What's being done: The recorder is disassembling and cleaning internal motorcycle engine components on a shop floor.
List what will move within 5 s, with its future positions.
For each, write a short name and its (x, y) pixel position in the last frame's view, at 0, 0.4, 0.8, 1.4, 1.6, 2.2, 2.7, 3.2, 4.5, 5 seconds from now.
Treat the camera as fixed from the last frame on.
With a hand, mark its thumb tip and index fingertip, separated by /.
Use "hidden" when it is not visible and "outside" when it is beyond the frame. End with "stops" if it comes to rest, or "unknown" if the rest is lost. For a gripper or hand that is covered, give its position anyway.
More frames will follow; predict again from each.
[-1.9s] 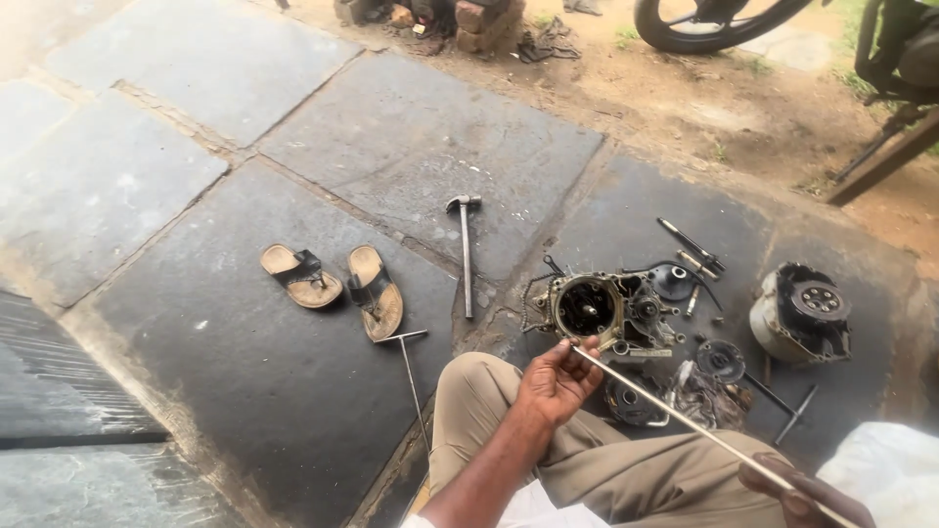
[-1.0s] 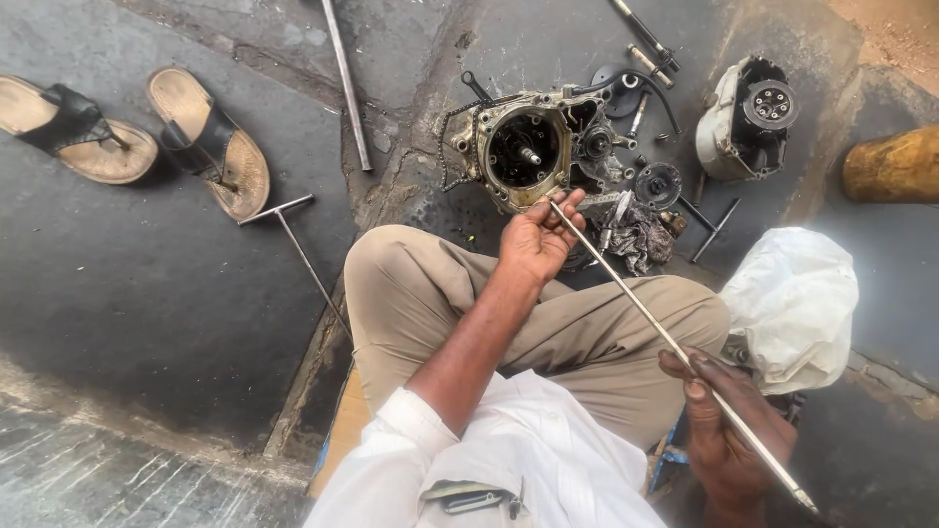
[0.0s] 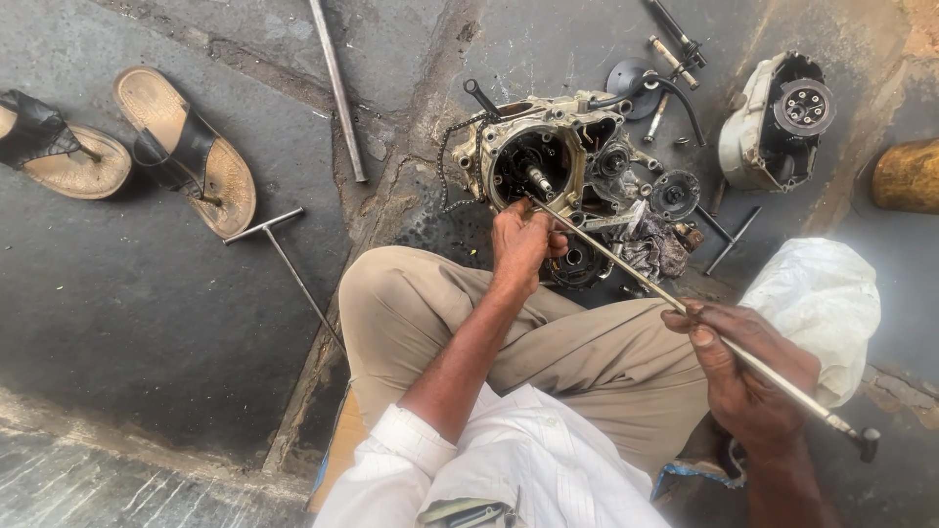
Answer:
long T-handle wrench: (690, 315) (699, 271) (691, 270) (619, 301) (606, 294) (610, 300) (612, 290) (613, 272) (633, 235) (643, 251)
left hand: (545, 218)/(548, 205) (546, 216)/(526, 197) (551, 215)/(519, 193) (562, 239)/(551, 203) (575, 251)/(569, 224) (578, 254)/(580, 235) (581, 256)/(580, 237) (577, 261)/(584, 236) (590, 230)/(600, 219) (607, 243)/(616, 227)
right hand: (698, 325)/(693, 310) (699, 271)/(691, 259) (675, 263)/(670, 253) (601, 301)/(606, 288) (589, 306)/(597, 292) (590, 306)/(597, 292) (573, 301)/(609, 288) (572, 277)/(604, 274) (672, 346)/(706, 250) (705, 334)/(743, 312)

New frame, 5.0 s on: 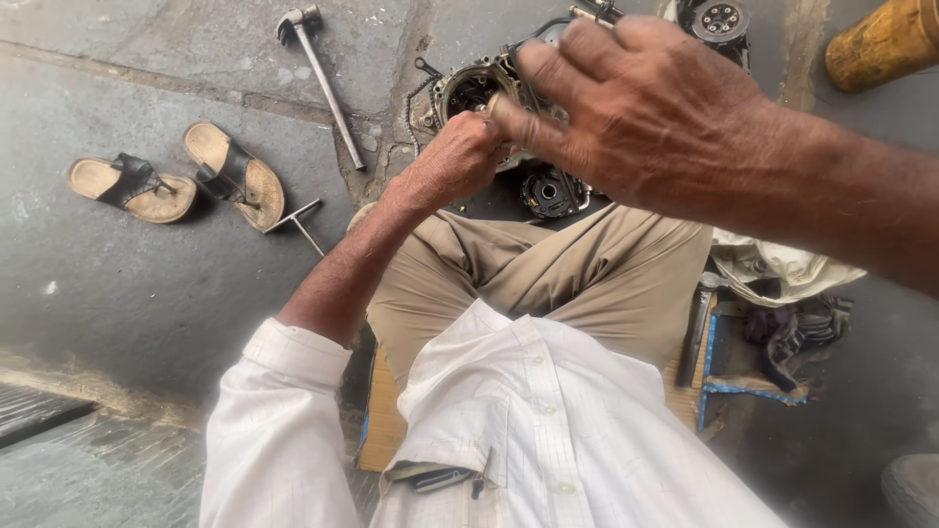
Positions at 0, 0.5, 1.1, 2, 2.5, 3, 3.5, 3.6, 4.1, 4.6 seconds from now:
long T-handle wrench: (516, 117) (500, 140) (533, 142) (530, 97) (540, 125) (521, 168) (512, 165) (510, 173) stops
left hand: (515, 144)/(518, 128) (509, 144)/(515, 128) (521, 134)/(525, 114) (514, 129)/(516, 111) (520, 143)/(535, 128) (511, 160)/(518, 148) (503, 171)/(511, 150) (503, 172)/(511, 152) (511, 174)/(517, 156) (515, 169)/(516, 153)
right hand: (546, 137)/(579, 116) (522, 144)/(545, 118) (523, 129)/(566, 107) (536, 130)/(556, 114) (569, 141)/(556, 116) (618, 205)/(537, 192) (610, 256)/(588, 222) (629, 259)/(595, 233) (600, 262)/(601, 232) (630, 256)/(607, 235)

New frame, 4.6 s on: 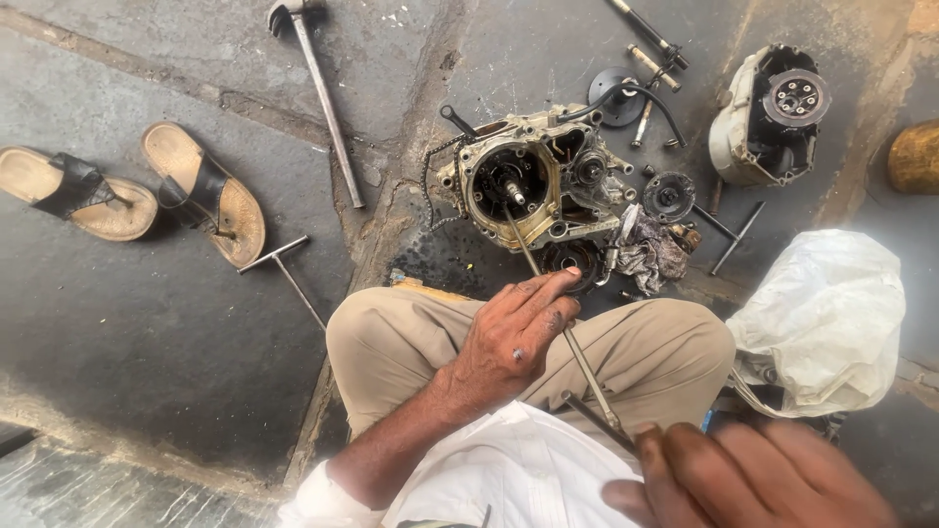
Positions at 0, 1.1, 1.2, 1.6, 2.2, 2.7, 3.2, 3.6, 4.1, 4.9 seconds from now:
long T-handle wrench: (563, 326) (571, 324) (571, 324) (576, 321) (579, 317) (586, 322) (577, 313) (572, 296) (577, 301) (801, 257)
open engine crankcase: (528, 179) (528, 179) (528, 179) (528, 179) (528, 179) (528, 179) (528, 179) (528, 179) (521, 169) (551, 193)
left hand: (563, 318)/(569, 305) (555, 313)/(569, 301) (553, 312)/(568, 303) (555, 315)/(571, 302) (554, 311)/(570, 300) (549, 310)/(567, 298) (540, 309)/(560, 296) (509, 249)/(494, 218) (486, 171)/(458, 146) (433, 240)/(412, 217)
right hand: (679, 480)/(658, 447) (666, 456)/(667, 423) (657, 461)/(661, 421) (658, 468)/(682, 432) (680, 476)/(650, 427) (674, 462)/(685, 437) (625, 467)/(648, 391) (613, 415)/(601, 350) (615, 388)/(610, 349) (861, 369)/(861, 351)

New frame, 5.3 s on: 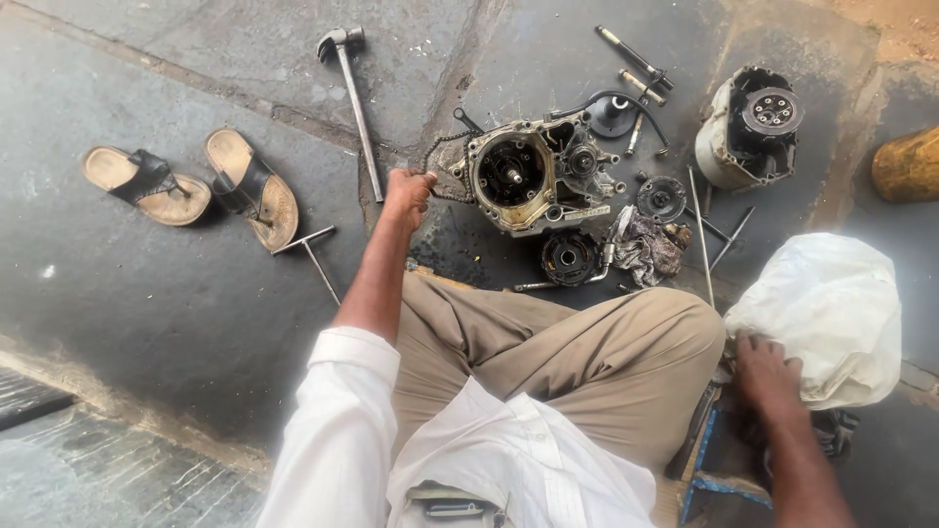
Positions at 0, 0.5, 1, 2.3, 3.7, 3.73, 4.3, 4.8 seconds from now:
black timing chain loop: (433, 154) (475, 61) (472, 57) (509, 82) (498, 83) (499, 81) (482, 76) (480, 66)
open engine crankcase: (531, 173) (531, 173) (529, 144) (527, 152) (536, 159) (536, 157) (523, 151) (516, 152)
left hand: (435, 171)/(428, 173) outside outside (471, 32)/(467, 39) (487, 30)/(483, 33) (484, 29)/(480, 32) (454, 26)/(448, 29) (462, 24)/(462, 30)
right hand: (742, 354)/(746, 326) (581, 159)/(578, 150) (521, 180)/(523, 175) (510, 175)/(510, 169) (507, 170)/(525, 155) (507, 170)/(525, 155) (539, 157)/(530, 148) (524, 145)/(517, 144)

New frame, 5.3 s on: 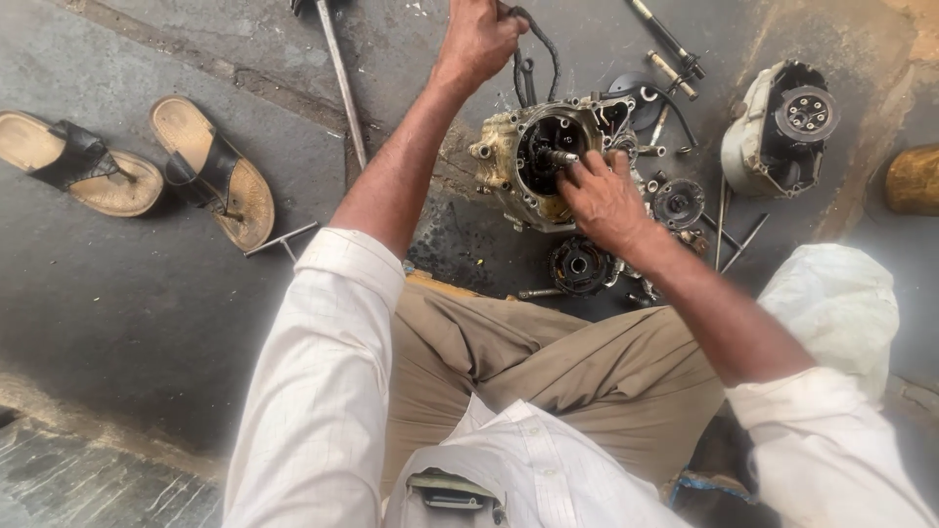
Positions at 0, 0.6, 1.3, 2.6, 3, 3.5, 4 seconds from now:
black timing chain loop: (537, 70) (542, 82) (540, 100) (557, 193) (568, 202) (629, 191) (653, 31)
open engine crankcase: (558, 161) (572, 173) (581, 165) (581, 165) (581, 165) (581, 165) (590, 131)
left hand: (520, 17)/(519, 17) (519, 9)/(524, 7) (527, 7)/outside (538, 108)/(560, 78) (534, 116)/(555, 77) (523, 147)/(545, 111) (591, 65)/(589, 60)
right hand: (577, 189)/(570, 188) (557, 193)/(555, 188) (559, 211)/(572, 198) (575, 290)/(581, 280) (598, 297)/(603, 284) (658, 220)/(673, 217) outside

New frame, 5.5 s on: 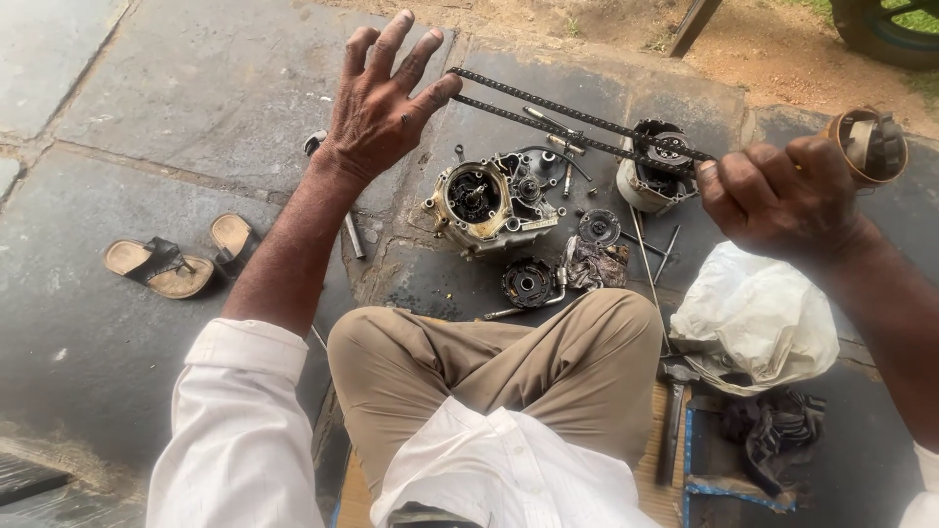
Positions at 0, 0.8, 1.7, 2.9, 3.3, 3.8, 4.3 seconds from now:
black timing chain loop: (575, 125) (704, 158) (671, 226) (658, 189) (566, 209) (441, 358) (468, 314)
left hand: (430, 87)/(446, 88) (618, 201)/(613, 190) (443, 334)/(448, 327) (442, 298)/(455, 281) (558, 237)/(552, 214) (419, 302)/(445, 315) (461, 339)/(481, 336)
right hand: (715, 173)/(711, 175) (791, 99)/(790, 93) (672, 240)/(672, 234) (668, 184)/(672, 185) (601, 186)/(601, 185) (499, 236)/(500, 248) (484, 275)/(488, 276)

